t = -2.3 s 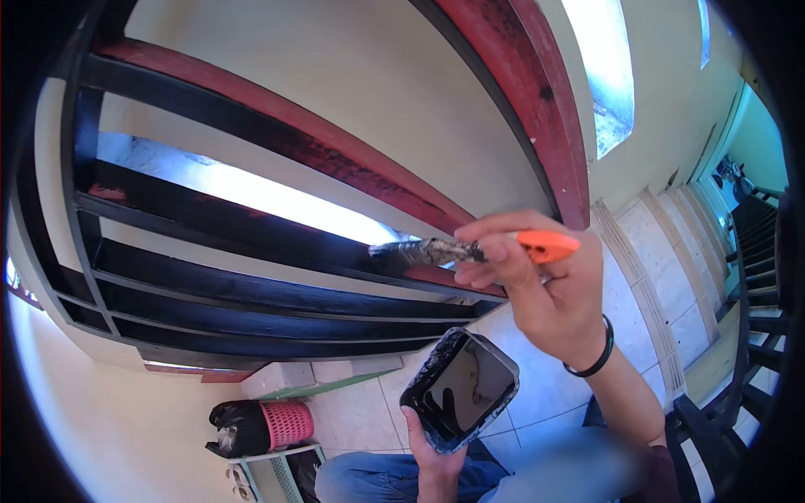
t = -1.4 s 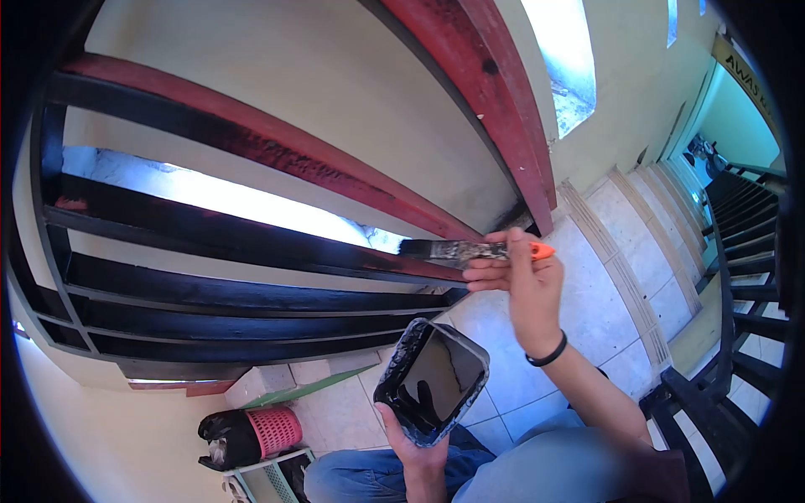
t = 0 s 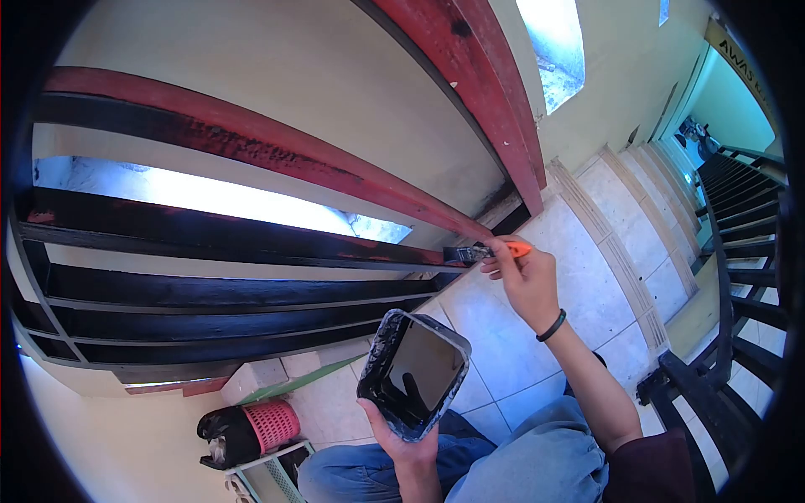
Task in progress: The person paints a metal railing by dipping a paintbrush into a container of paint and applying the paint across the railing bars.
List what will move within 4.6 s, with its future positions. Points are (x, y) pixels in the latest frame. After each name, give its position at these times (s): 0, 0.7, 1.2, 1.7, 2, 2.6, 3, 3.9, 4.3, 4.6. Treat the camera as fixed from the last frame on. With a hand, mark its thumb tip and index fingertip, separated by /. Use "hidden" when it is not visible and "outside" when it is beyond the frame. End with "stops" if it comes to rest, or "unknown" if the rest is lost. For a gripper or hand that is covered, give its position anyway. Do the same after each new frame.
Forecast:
paintbrush with orange handle: (485, 253) (471, 313) (351, 389) (330, 417) (360, 414) (376, 428) (374, 424) (407, 424) (409, 419) (417, 418)
left hand: (359, 401)/(381, 368) (350, 396)/(376, 360) (354, 393)/(379, 363) (353, 392)/(379, 361) (357, 388)/(382, 358) (366, 399)/(389, 374) (388, 396)/(409, 375) (383, 398)/(408, 377) stops
right hand: (492, 246)/(485, 250) (548, 288)/(506, 291) (328, 373)/(359, 373) (311, 409)/(345, 407) (335, 398)/(365, 391) (356, 434)/(393, 410) (349, 421)/(397, 413) (392, 435)/(437, 411) (404, 431)/(443, 411) (412, 428)/(450, 408)

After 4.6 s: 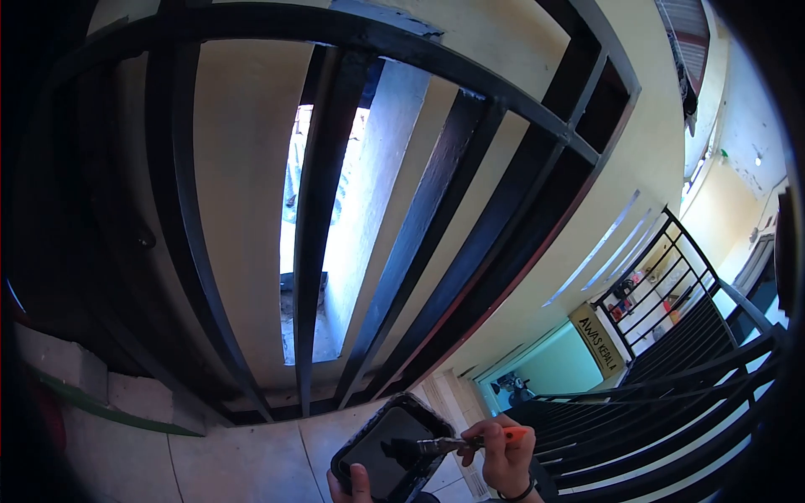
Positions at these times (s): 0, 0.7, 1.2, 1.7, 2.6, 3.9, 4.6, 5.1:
paintbrush with orange handle: (458, 443) (466, 439) (473, 441) (472, 433) (468, 416) (396, 399) (399, 399) (412, 391)
plastic container of black paint: (392, 450) (396, 446) (388, 444) (389, 444) (394, 443) (324, 467) (321, 466) (327, 463)
left hand: (355, 464)/(356, 455) (348, 462)/(353, 447) (347, 454)/(354, 437) (340, 456)/(356, 442) (350, 453)/(362, 435) (294, 477)/(294, 458) (299, 470)/(293, 456) (301, 471)/(296, 454)
right hand: (492, 422)/(472, 436) (501, 418)/(472, 431) (505, 420)/(480, 432) (508, 401)/(486, 419) (498, 390)/(475, 406) (416, 392)/(396, 395) (411, 389)/(392, 397) (426, 382)/(409, 387)

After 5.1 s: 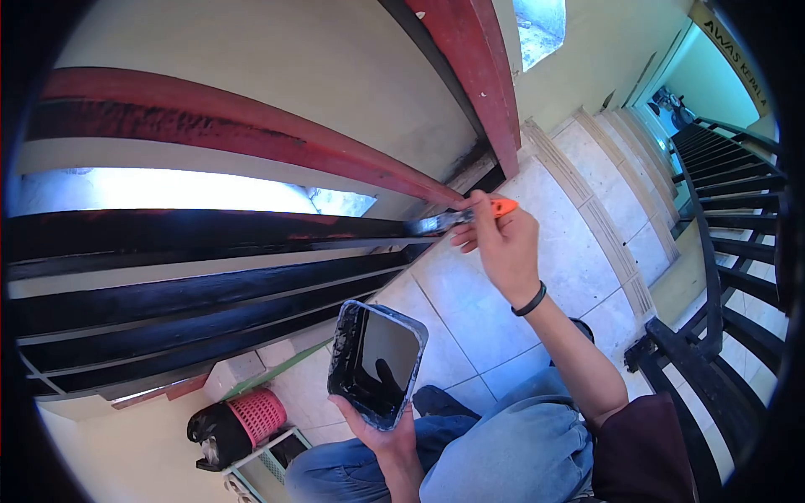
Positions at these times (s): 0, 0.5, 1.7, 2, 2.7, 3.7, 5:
paintbrush with orange handle: (462, 218) (467, 221) (474, 225) (477, 226) (463, 227) (470, 224) (477, 228)
left hand: (327, 397)/(344, 363) (328, 402)/(343, 367) (340, 395)/(352, 360) stops
right hand: (476, 194)/(460, 209) (475, 200)/(463, 214) (484, 211)/(473, 220) (492, 203)/(477, 218) (480, 211)/(464, 221) (482, 212)/(468, 222) (488, 217)/(473, 226)

